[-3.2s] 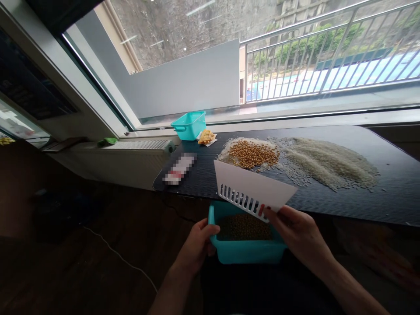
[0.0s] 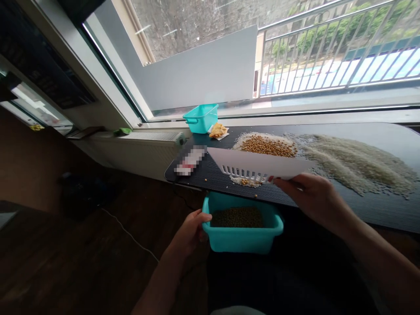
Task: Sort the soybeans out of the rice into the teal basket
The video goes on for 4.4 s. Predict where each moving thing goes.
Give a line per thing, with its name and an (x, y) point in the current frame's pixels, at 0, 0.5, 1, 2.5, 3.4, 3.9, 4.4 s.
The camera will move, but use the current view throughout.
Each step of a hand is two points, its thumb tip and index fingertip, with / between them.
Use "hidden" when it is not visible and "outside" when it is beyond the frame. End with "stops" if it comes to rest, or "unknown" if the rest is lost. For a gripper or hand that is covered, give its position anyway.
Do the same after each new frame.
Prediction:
teal basket with green beans: (241, 224) (203, 213) (264, 229) (272, 234) stops
white slotted plastic scraper: (256, 165) (205, 176) hidden (296, 176) (288, 174) (282, 176) (284, 175)
left hand: (213, 216)/(206, 220) (180, 209)/(174, 215) (232, 218)/(225, 220) (239, 220)/(231, 223) stops
right hand: (274, 179)/(269, 182) (223, 176)/(224, 181) unknown

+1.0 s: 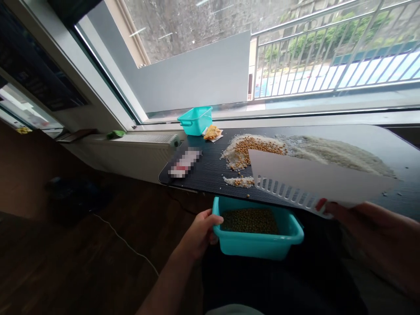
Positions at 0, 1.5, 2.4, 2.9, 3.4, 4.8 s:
teal basket with green beans: (255, 228) (263, 232) (263, 232) (263, 232) (262, 231) (257, 229)
white slotted plastic scraper: hidden (284, 175) (278, 174) (271, 176) (273, 175) (266, 174)

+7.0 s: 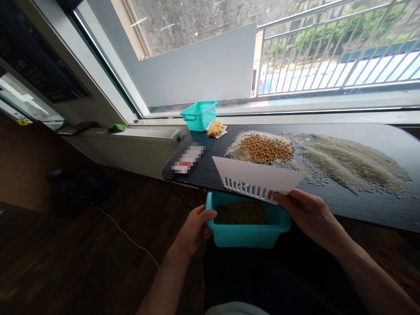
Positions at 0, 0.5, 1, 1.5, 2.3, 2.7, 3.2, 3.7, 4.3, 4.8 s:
teal basket with green beans: (247, 220) (250, 222) (275, 231) (276, 233) (273, 232) (269, 230) (249, 220) (229, 215) (240, 219) (243, 220)
white slotted plastic scraper: (256, 179) (268, 180) (329, 178) (313, 170) (302, 171) (303, 175) (249, 171) (231, 172) (272, 173) (280, 181)
left hand: (219, 212)/(211, 216) (222, 212)/(213, 216) (242, 216)/(232, 218) (243, 217)/(234, 220) (242, 216)/(231, 219) (238, 215)/(229, 218) (221, 211)/(212, 215) (206, 207)/(197, 213) (213, 210)/(204, 216) (217, 211)/(209, 216)
right hand: (271, 193)/(266, 194) (280, 198)/(276, 200) (336, 200)/(327, 199) (323, 191)/(317, 193) (315, 192)/(309, 194) (319, 196)/(308, 194) (267, 182)/(262, 187) (251, 179)/(248, 187) (291, 187)/(288, 195) (301, 197)/(293, 197)

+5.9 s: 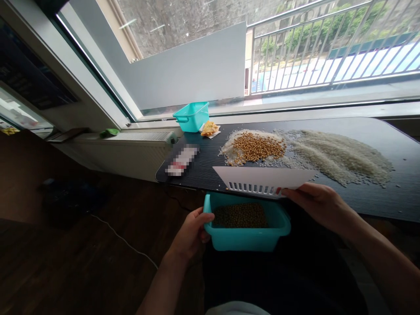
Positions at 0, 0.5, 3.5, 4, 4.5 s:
teal basket with green beans: (246, 223) (232, 220) (226, 223) (233, 224) (251, 225)
white slotted plastic scraper: (260, 180) (245, 183) hidden (226, 168) (263, 164)
left hand: (216, 214)/(210, 218) (206, 213)/(199, 219) (202, 220)/(196, 224) (209, 220)/(202, 224) (223, 218)/(217, 219)
right hand: (279, 189)/(279, 197) (266, 189)/(262, 192) unknown

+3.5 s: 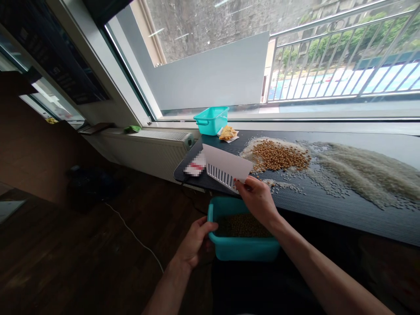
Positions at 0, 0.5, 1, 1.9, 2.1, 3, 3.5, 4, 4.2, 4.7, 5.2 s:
teal basket with green beans: (244, 230) (252, 233) (272, 237) (277, 232) (272, 223) (240, 213) (241, 218) (300, 230) (301, 241) (290, 240) (283, 237)
white slotted plastic scraper: hidden (249, 174) (289, 175) hidden hidden hidden hidden hidden (332, 178) (332, 180) (324, 174)
left hand: (220, 223)/(213, 227) (228, 224)/(218, 227) (242, 224)/(235, 225) (243, 221)/(238, 221) (238, 216)/(236, 218) (247, 207)/(238, 210) (243, 211)/(238, 212) (265, 219)/(258, 223) (265, 226)/(256, 228) (258, 224)/(248, 227) (253, 222)/(244, 224)

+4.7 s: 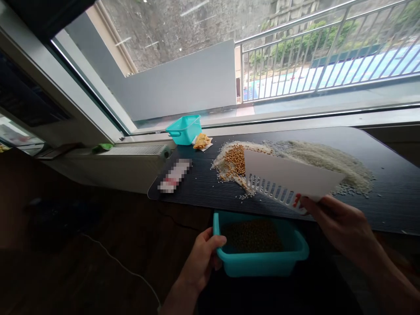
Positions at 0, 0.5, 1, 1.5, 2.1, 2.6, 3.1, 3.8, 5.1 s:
teal basket with green beans: (259, 245) (253, 242) (250, 241) (249, 240) (243, 237) (253, 242) (253, 243) (254, 244) (251, 241)
white slotted plastic scraper: (287, 179) (279, 175) (271, 176) (274, 183) (263, 194) (306, 179) (293, 182) (285, 183) (272, 182)
left hand: (228, 235)/(221, 238) (224, 234)/(219, 235) (221, 233)/(216, 235) (219, 233)/(214, 235) (216, 231)/(210, 235) (222, 235)/(217, 238) stops
right hand: (297, 198)/(294, 198) (289, 193)/(291, 199) (283, 192)/(283, 198) (284, 200)/(284, 201) (276, 215)/(272, 215) (313, 202)/(309, 200) (303, 201)/(300, 201) (296, 200)/(290, 196) (283, 198)/(281, 197)

